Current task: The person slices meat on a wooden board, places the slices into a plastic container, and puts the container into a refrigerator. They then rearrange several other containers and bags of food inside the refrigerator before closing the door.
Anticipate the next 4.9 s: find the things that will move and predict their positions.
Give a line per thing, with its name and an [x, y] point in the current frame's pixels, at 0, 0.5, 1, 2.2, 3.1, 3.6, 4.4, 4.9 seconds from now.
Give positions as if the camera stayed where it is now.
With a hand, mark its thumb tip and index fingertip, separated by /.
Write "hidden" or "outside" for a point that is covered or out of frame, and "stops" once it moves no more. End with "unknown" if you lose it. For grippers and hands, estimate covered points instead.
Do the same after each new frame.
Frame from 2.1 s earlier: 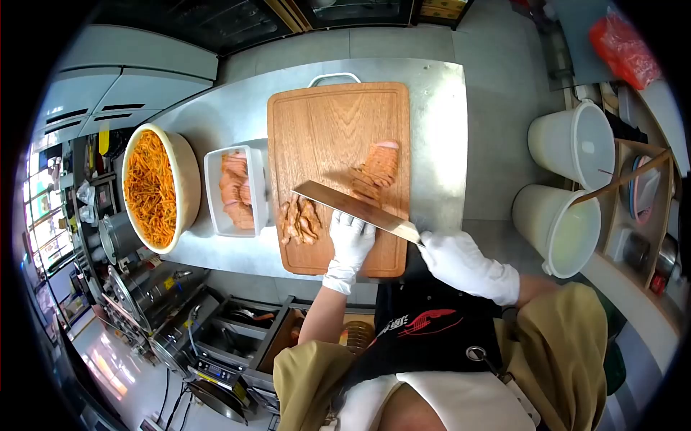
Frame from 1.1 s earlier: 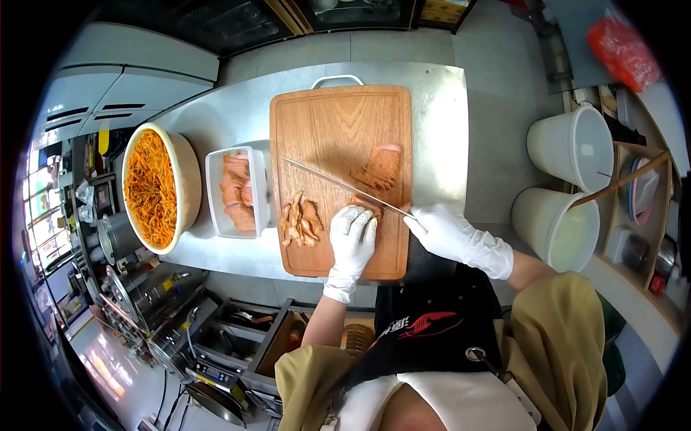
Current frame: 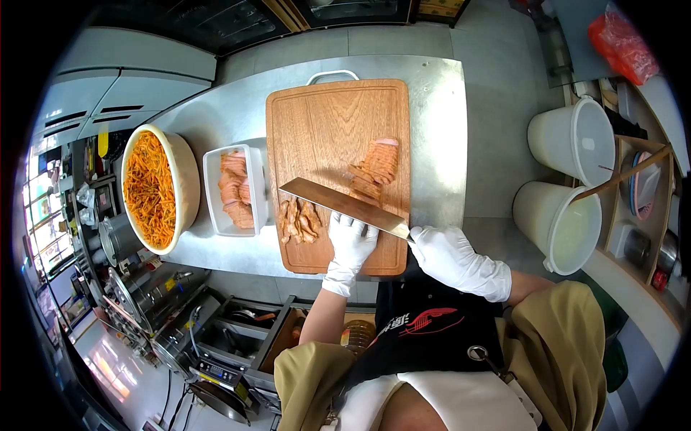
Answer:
large steel kitchen knife: [348, 205] [360, 207] [332, 189] [352, 206] [349, 194] [350, 209] [359, 212] [335, 193]
right hand: [413, 242]/[421, 243] [426, 247]/[433, 247] [393, 220]/[403, 217] [421, 245]/[425, 246] [413, 230]/[423, 232] [415, 246]/[424, 249] [426, 251]/[431, 251] [396, 226]/[405, 226]

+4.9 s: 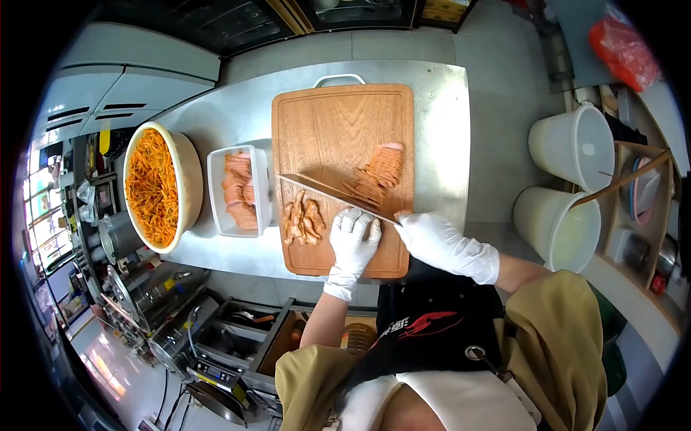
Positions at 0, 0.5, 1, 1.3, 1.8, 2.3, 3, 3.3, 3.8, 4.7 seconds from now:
large steel kitchen knife: [340, 195] [355, 211] [365, 218] [357, 216] [327, 199] [342, 198] [372, 225] [350, 215] [327, 200] [340, 219]
right hand: [400, 229]/[409, 229] [418, 247]/[429, 250] [425, 259]/[434, 258] [425, 256]/[430, 255] [394, 238]/[398, 235] [407, 235]/[418, 237] [433, 262]/[438, 263] [416, 250]/[422, 251] [388, 231]/[394, 230] [408, 252]/[414, 253]

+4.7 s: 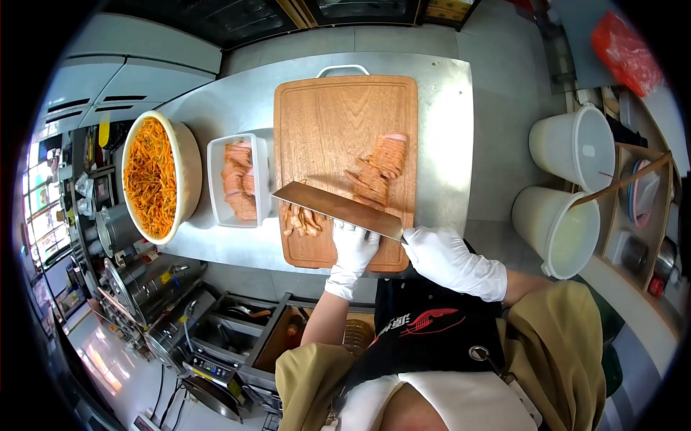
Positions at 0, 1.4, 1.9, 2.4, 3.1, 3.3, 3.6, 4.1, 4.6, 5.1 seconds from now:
large steel kitchen knife: [341, 209] [341, 194] [344, 212] [375, 221] [336, 192] [344, 204] [344, 212] [369, 221] [342, 205] [349, 205]
right hand: [410, 244]/[417, 245] [406, 230]/[418, 230] [410, 245]/[416, 245] [439, 260]/[445, 262] [401, 224]/[412, 227] [409, 239]/[421, 240] [408, 246]/[418, 248] [434, 259]/[440, 261] [413, 242]/[415, 241] [412, 241]/[423, 241]

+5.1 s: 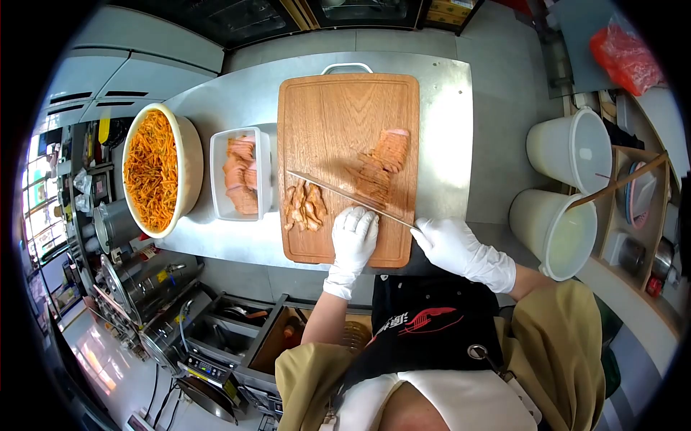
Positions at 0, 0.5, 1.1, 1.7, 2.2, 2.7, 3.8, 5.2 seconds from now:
large steel kitchen knife: [352, 197] [356, 211] [389, 222] [356, 198] [360, 213] [394, 226] [349, 211] [365, 182]
right hand: [414, 233]/[425, 234] [418, 246]/[425, 248] [447, 260]/[453, 262] [416, 234]/[426, 236] [421, 251]/[428, 252] [448, 263]/[456, 266] [410, 249]/[419, 250] [413, 218]/[419, 225]

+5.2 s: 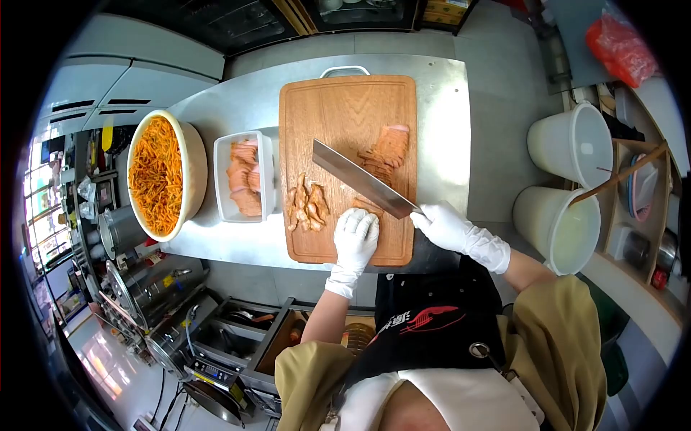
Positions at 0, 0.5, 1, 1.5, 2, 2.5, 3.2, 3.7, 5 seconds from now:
large steel kitchen knife: [365, 181] [354, 211] [383, 226] [349, 206] [354, 195] [353, 208] [354, 205] [347, 192] [354, 182]
right hand: [413, 215]/[420, 222] [414, 246]/[422, 246] [441, 264]/[448, 266] [412, 247]/[414, 246] [414, 229]/[424, 229] [418, 242]/[426, 241] [417, 241]/[420, 239] [407, 225]/[418, 227] [401, 212]/[408, 215]

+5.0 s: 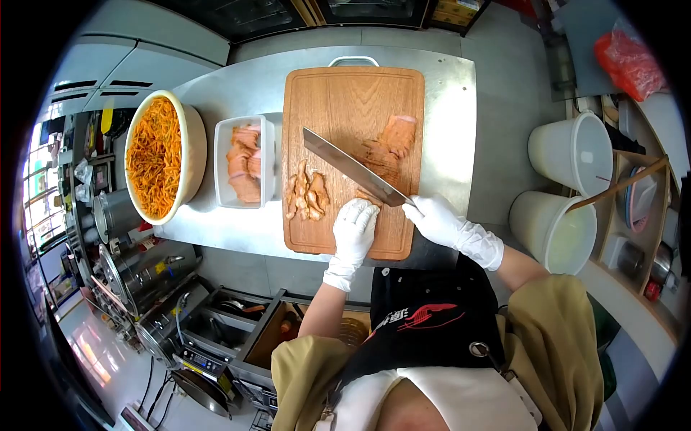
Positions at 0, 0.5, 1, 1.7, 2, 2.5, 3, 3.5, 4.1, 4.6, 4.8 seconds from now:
large steel kitchen knife: [357, 171] [348, 197] [370, 208] [366, 187] [361, 197] [359, 199] [397, 220] [361, 175] [353, 196] [387, 213] [341, 185]
right hand: [404, 205]/[410, 208] [406, 235]/[415, 235] [429, 251]/[435, 253] [422, 227]/[431, 229] [420, 238]/[426, 235] [417, 240]/[423, 241] [453, 260]/[458, 262] [409, 213]/[416, 218] [411, 236]/[419, 238] [443, 253]/[448, 255] [395, 224]/[403, 226]

